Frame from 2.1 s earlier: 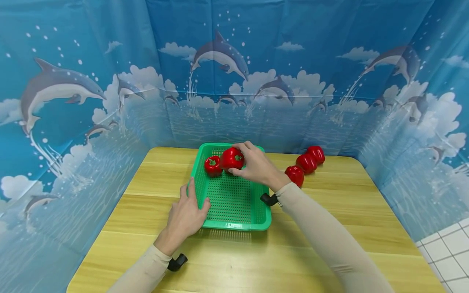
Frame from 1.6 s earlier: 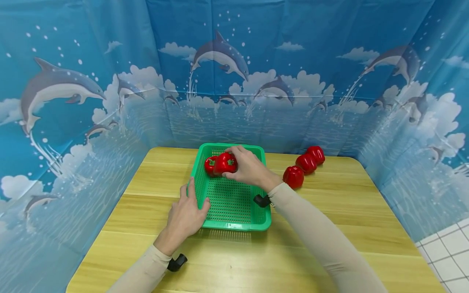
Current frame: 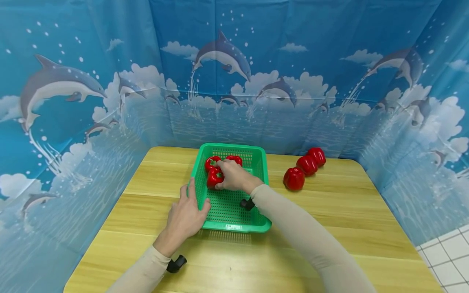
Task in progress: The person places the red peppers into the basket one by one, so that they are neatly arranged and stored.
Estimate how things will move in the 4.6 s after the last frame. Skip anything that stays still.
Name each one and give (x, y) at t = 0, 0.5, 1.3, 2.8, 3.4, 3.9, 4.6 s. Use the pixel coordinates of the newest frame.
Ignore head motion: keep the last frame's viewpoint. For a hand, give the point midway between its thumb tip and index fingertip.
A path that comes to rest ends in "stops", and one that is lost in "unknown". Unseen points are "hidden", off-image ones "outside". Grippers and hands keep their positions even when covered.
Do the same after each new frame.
right hand: (222, 177) (219, 175) (218, 175) (223, 174) (230, 174) (236, 171) (248, 171)

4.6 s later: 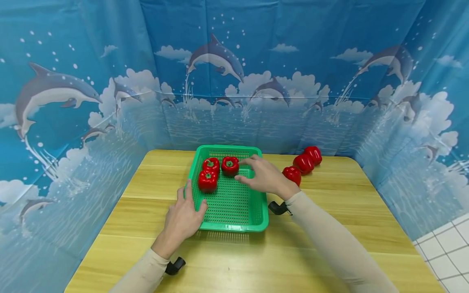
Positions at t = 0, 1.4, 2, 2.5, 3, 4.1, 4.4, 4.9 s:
right hand: (244, 171) (291, 171) stops

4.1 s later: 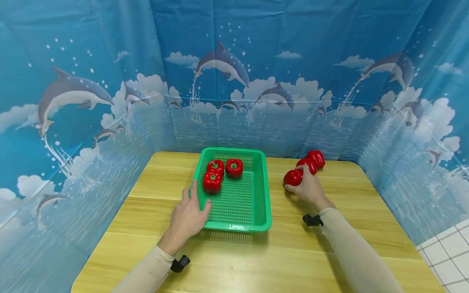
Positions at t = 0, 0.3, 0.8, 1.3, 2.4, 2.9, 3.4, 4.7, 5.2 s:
red bell pepper: (293, 178) (293, 179) (291, 176) (290, 175) (286, 174) (283, 172) (279, 170) (257, 163) (248, 162)
right hand: (299, 177) (300, 177) (297, 174) (296, 173) (289, 171) (285, 169) (281, 167) (261, 161) (250, 160)

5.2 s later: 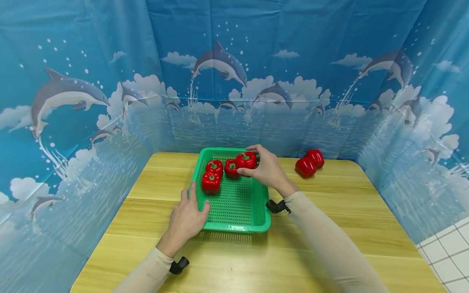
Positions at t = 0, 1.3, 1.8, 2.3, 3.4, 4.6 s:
red bell pepper: (246, 162) (231, 170) (230, 173) (230, 177) (229, 183) (231, 182)
right hand: (249, 160) (234, 169) (236, 172) (235, 175) (239, 175) (260, 162)

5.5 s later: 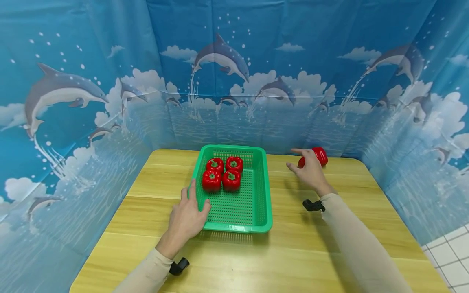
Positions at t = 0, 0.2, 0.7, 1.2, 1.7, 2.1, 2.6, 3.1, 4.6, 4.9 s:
red bell pepper: (303, 163) (303, 163) (306, 164) (308, 166) (308, 169) (307, 169) (307, 173) (306, 182) (295, 187) (293, 186)
right hand: (296, 157) (301, 158) (309, 161) (310, 164) (312, 167) (312, 167) (309, 170) (309, 178) (297, 180) (295, 179)

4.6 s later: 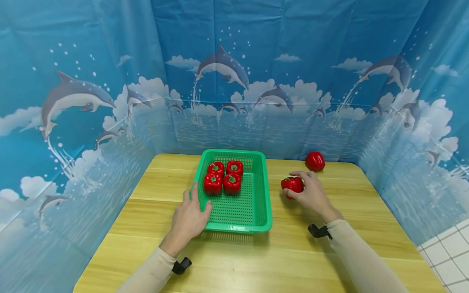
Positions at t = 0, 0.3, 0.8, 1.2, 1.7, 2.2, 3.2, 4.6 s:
red bell pepper: (292, 186) (291, 185) (289, 185) (288, 184) (287, 182) (285, 179) (266, 175) (228, 187)
right hand: (295, 182) (293, 182) (291, 183) (289, 183) (289, 182) (287, 179) (269, 178) (231, 191)

